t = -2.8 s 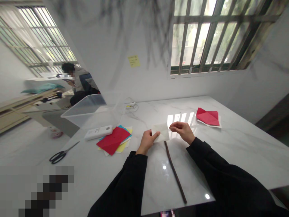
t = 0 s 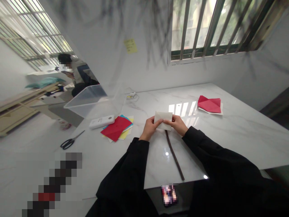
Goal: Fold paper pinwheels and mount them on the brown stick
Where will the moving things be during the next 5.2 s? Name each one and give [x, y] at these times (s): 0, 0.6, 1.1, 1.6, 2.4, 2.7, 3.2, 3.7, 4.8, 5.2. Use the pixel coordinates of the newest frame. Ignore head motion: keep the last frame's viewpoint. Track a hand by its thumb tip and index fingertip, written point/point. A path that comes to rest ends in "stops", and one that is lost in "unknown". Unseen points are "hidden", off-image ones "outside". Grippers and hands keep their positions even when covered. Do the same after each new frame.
white folded paper: [163, 119] [164, 119] [174, 111] [174, 112] [173, 118] [174, 118] [174, 118] [171, 117] [177, 109] [176, 109]
brown stick: [174, 156] [174, 156] [174, 156] [155, 144] [158, 141] [159, 142] [159, 143] [159, 146] [164, 141] [165, 141]
left hand: [163, 119]/[163, 117] [164, 120]/[163, 118] [161, 120]/[159, 119] [164, 120]/[163, 115] [168, 122]/[167, 118] [168, 123]/[169, 120] [168, 123]/[169, 120] [168, 123]/[170, 120] [169, 126]/[170, 122] [169, 126]/[170, 121]
right hand: [163, 121]/[163, 118] [164, 121]/[163, 119] [174, 113]/[173, 112] [175, 113]/[173, 112] [173, 118]/[173, 117] [173, 118]/[172, 118] [173, 118]/[172, 117] [173, 118]/[170, 112] [177, 111]/[178, 106] [177, 111]/[178, 106]

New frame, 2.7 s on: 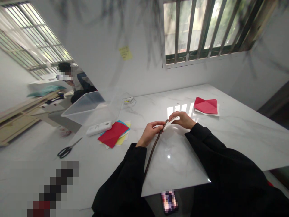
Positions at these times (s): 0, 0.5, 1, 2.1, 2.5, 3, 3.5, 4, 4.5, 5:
white folded paper: [171, 122] [171, 122] [168, 121] [173, 113] [172, 113] [172, 113] [169, 111] [160, 107] stops
brown stick: [153, 149] [153, 150] [152, 154] [158, 147] [159, 148] [159, 147] [159, 146] [160, 142] stops
small metal pin: hidden hidden hidden hidden hidden hidden [171, 111] [161, 107] stops
left hand: [165, 127]/[166, 124] [165, 128]/[166, 124] [164, 128]/[167, 124] [166, 130]/[167, 126] [166, 130]/[167, 125] [165, 130]/[166, 125] [164, 128]/[164, 123] [160, 123]/[159, 119] stops
right hand: [169, 122]/[169, 122] [170, 122]/[169, 121] [169, 122]/[166, 116] [173, 114]/[175, 109] [173, 115]/[174, 110] [173, 114]/[174, 110] [173, 113]/[174, 109] [171, 115]/[170, 111] [170, 118]/[168, 116] [171, 116]/[171, 108]

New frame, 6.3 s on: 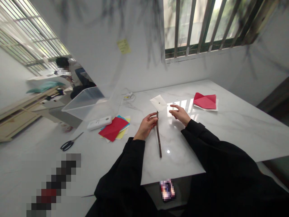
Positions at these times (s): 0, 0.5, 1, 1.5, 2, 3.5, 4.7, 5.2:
white folded paper: [158, 102] [161, 104] [160, 104] [160, 104] [160, 105] [164, 107] [167, 110] [166, 109]
brown stick: [158, 134] [158, 136] [158, 135] [158, 135] [158, 136] [154, 138] [151, 139] [151, 139]
small metal pin: [159, 103] [162, 104] [161, 104] [161, 104] [161, 105] [165, 108] [168, 110] [167, 109]
left hand: [159, 119]/[157, 114] [160, 121]/[159, 115] [160, 120]/[159, 115] [160, 120]/[159, 115] [159, 120]/[159, 115] [160, 123]/[161, 116] stops
right hand: [169, 111]/[170, 106] [173, 112]/[172, 115] [172, 113]/[169, 111] [173, 113]/[169, 112] [170, 116]/[167, 111] [175, 114]/[173, 117] [180, 112]/[178, 113] [178, 111]/[175, 107]

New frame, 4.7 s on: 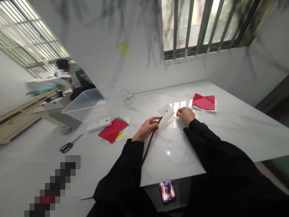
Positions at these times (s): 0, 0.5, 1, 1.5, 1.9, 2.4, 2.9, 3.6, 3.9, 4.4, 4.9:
white folded paper: [166, 112] [165, 111] [167, 112] [159, 103] [145, 102] [144, 106] [144, 113] [152, 116] [153, 118] [158, 113] [154, 118]
brown stick: [150, 140] [150, 141] [150, 142] [151, 134] [158, 130] [162, 129] [164, 137] [166, 149] [165, 151] [174, 139] [174, 139]
small metal pin: [167, 111] [166, 111] [168, 113] [160, 104] [145, 102] [144, 106] [144, 112] [152, 116] [154, 117] [158, 112] [155, 117]
left hand: [158, 127]/[161, 119] [158, 126]/[160, 119] [160, 127]/[162, 120] [155, 120]/[155, 115] [152, 117]/[150, 114] [148, 115]/[147, 114] [145, 115]/[142, 113] [152, 117]/[152, 114] [153, 117]/[154, 114] [150, 115]/[148, 114] [152, 114]/[152, 116]
right hand: [179, 113]/[177, 114] [177, 112]/[174, 108] [178, 110]/[175, 106] [176, 112]/[174, 113] [160, 121]/[160, 126] [159, 128]/[160, 131] [162, 136]/[163, 138] [159, 120]/[160, 123] [158, 121]/[160, 122] [163, 116]/[166, 118] [159, 120]/[164, 122]

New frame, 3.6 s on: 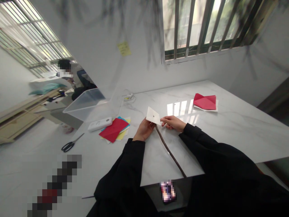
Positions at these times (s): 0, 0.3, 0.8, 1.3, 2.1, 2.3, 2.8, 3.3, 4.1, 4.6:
white folded paper: [153, 116] [154, 117] [159, 113] [155, 118] [156, 120] [156, 120] stops
brown stick: [167, 148] [165, 151] [176, 139] stops
small metal pin: [153, 116] [155, 117] [159, 112] [155, 117] [158, 119] [158, 120] hidden hidden hidden hidden
left hand: [153, 116]/[153, 113] [154, 117]/[155, 113] [151, 115]/[149, 113] [153, 114]/[153, 116] [158, 117]/[157, 118] [158, 117]/[157, 118] [157, 117]/[157, 118] [158, 117]/[158, 118] [159, 118]/[159, 119] [160, 119]/[159, 116]
right hand: [160, 120]/[161, 123] [159, 120]/[161, 122] [163, 115]/[167, 118] [160, 120]/[164, 122] [159, 122]/[158, 120] stops

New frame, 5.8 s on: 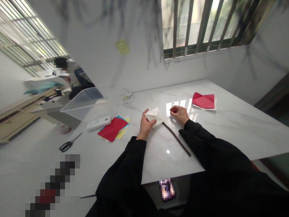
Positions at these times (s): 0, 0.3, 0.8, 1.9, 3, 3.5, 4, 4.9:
white folded paper: [154, 116] [153, 111] [155, 114] [157, 114] [156, 116] [152, 119] [114, 113] [111, 126]
left hand: [157, 121]/[148, 110] [154, 114]/[151, 113] [151, 112]/[149, 112] [150, 116]/[151, 117] [148, 112]/[149, 119] [147, 114]/[153, 115] [122, 125]/[124, 118] [129, 120]/[128, 116]
right hand: [172, 113]/[170, 111] [172, 109]/[171, 110] [168, 106]/[167, 107] [161, 114]/[163, 107] [163, 113]/[161, 109] [161, 114]/[158, 109] [161, 113]/[160, 110] [161, 114]/[159, 114]

